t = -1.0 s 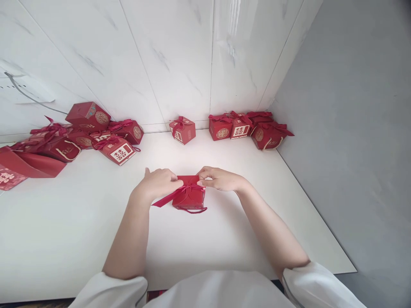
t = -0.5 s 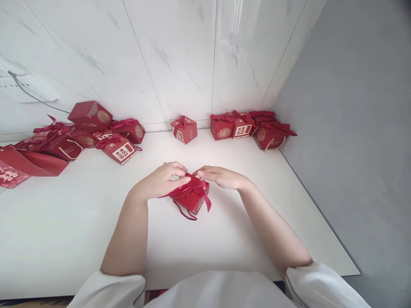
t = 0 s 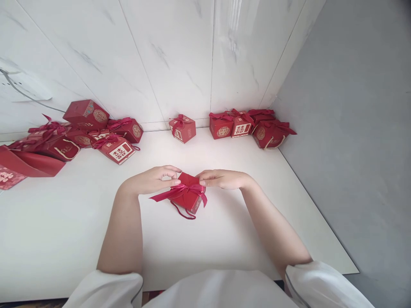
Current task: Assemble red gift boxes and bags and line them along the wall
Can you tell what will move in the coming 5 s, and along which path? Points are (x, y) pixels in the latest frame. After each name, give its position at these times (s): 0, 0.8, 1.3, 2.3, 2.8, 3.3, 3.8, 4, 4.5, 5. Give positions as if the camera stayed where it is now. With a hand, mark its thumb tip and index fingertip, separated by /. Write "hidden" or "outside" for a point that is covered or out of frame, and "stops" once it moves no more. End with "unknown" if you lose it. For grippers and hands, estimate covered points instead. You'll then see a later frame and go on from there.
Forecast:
red gift box with ribbon bow and rope handles: (187, 192) (187, 190) (197, 191) (198, 191) (200, 191) (197, 187) (191, 186) (192, 187) (190, 186) (191, 183)
left hand: (182, 181)/(176, 190) (181, 178)/(177, 184) (189, 173)/(189, 182) (191, 180)/(183, 186) (192, 189)/(189, 193) (187, 171)/(191, 174) (195, 177)/(195, 167) (195, 180)/(196, 173) (195, 178)/(193, 174) (191, 171)/(190, 172)
right hand: (200, 183)/(201, 192) (200, 180)/(204, 189) (202, 161)/(208, 181) (200, 163)/(207, 182) (199, 166)/(198, 180) (201, 163)/(197, 176) (210, 173)/(215, 180) (213, 183)/(217, 186) (207, 200)/(213, 202) (186, 219)/(177, 205)

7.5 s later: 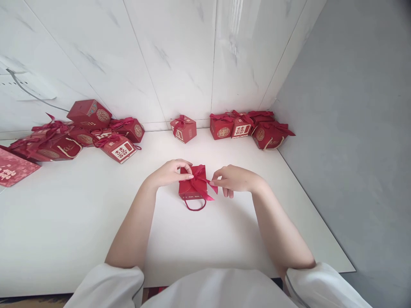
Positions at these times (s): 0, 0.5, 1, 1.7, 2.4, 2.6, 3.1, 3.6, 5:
red gift box with ribbon bow and rope handles: (193, 182) (193, 183) (192, 183) (190, 185) (189, 187) (189, 187) (188, 186) (188, 187) (196, 160)
left hand: (194, 176)/(191, 177) (196, 176)/(192, 177) (183, 177)/(179, 174) (185, 181)/(179, 186) (182, 179)/(174, 185) (182, 179)/(174, 185) (183, 178)/(176, 184) (181, 176)/(179, 177) (187, 176)/(181, 139)
right hand: (214, 183)/(219, 190) (214, 195)/(218, 198) (206, 162)/(203, 161) (199, 170)/(201, 180) (200, 177)/(204, 182) (199, 178)/(205, 182) (195, 175)/(189, 176) (196, 184)/(191, 178) (208, 177)/(213, 127)

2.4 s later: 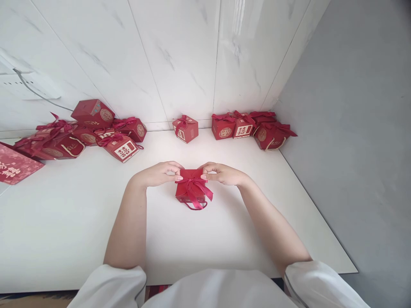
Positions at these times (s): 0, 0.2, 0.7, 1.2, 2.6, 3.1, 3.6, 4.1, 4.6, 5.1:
red gift box with ribbon bow and rope handles: (191, 186) (191, 186) (191, 185) (190, 186) (199, 159) (200, 161) (203, 161) (195, 147) (202, 144) (203, 143)
left hand: (185, 178)/(176, 184) (185, 178)/(177, 184) (186, 177)/(178, 183) (184, 175)/(181, 176) (190, 175)/(185, 138) (192, 180)/(187, 138) (191, 181)/(184, 135) (174, 148)/(181, 131) (187, 154)/(187, 131) (194, 166)/(183, 127)
right hand: (202, 176)/(206, 182) (202, 177)/(207, 181) (198, 174)/(192, 175) (199, 183)/(194, 178) (211, 176)/(217, 126) (217, 172)/(215, 133) (215, 175)/(215, 132) (208, 155)/(218, 129) (214, 148)/(205, 136) (216, 147)/(205, 141)

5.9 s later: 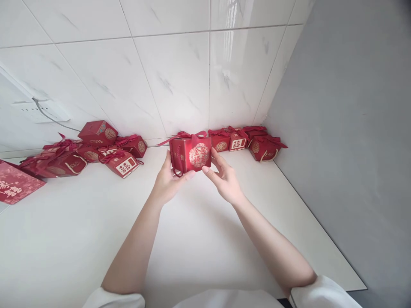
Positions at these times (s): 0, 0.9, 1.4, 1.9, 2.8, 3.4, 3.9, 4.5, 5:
red gift box with ribbon bow and rope handles: (191, 154) (194, 159) (198, 158) (200, 157) (202, 158) (201, 156) (196, 150) (192, 156) (199, 161)
left hand: (195, 171)/(177, 146) (180, 162)/(187, 153) (184, 169)/(183, 153) (190, 177)/(188, 152) (191, 179)/(186, 152) (189, 175)/(190, 154) (185, 168)/(193, 158) (182, 162)/(183, 153) (184, 167)/(188, 160)
right hand: (204, 168)/(211, 146) (206, 168)/(208, 143) (212, 161)/(206, 146) (213, 160)/(208, 146) (200, 174)/(203, 150) (204, 169)/(209, 144) (207, 169)/(218, 143) (216, 172)/(216, 166) (220, 156)/(212, 147)

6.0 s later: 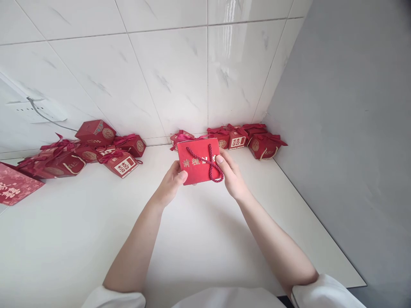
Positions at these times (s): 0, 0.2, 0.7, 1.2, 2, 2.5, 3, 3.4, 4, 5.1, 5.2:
red gift box with ribbon bow and rope handles: (200, 161) (200, 161) (194, 159) (185, 148) (196, 159) (191, 160) (197, 186) (200, 191) (194, 207) stops
left hand: (183, 170)/(191, 166) (184, 170)/(191, 166) (172, 164)/(186, 157) (163, 155)/(190, 156) (174, 155)/(203, 170) (183, 176)/(192, 173) (188, 190)/(196, 168) (180, 184)/(185, 177) (187, 198)/(190, 178) (198, 202)/(195, 195) (198, 203)/(195, 196)
right hand: (217, 155)/(209, 148) (218, 156)/(209, 148) (215, 161)/(210, 141) (198, 178)/(200, 147) (199, 174)/(210, 148) (220, 157)/(214, 150) (212, 197)/(200, 164) (216, 197)/(205, 170) (213, 182)/(210, 185) (206, 188)/(206, 189) (208, 188)/(207, 189)

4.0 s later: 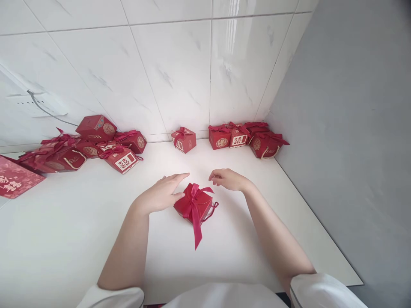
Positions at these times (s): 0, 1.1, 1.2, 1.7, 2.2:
left hand: (187, 195)/(190, 175) (198, 199)/(195, 192) stops
right hand: (214, 180)/(210, 183) (207, 185)/(206, 186) (208, 185)/(207, 187) (209, 195)/(205, 199) (213, 231)/(208, 231)

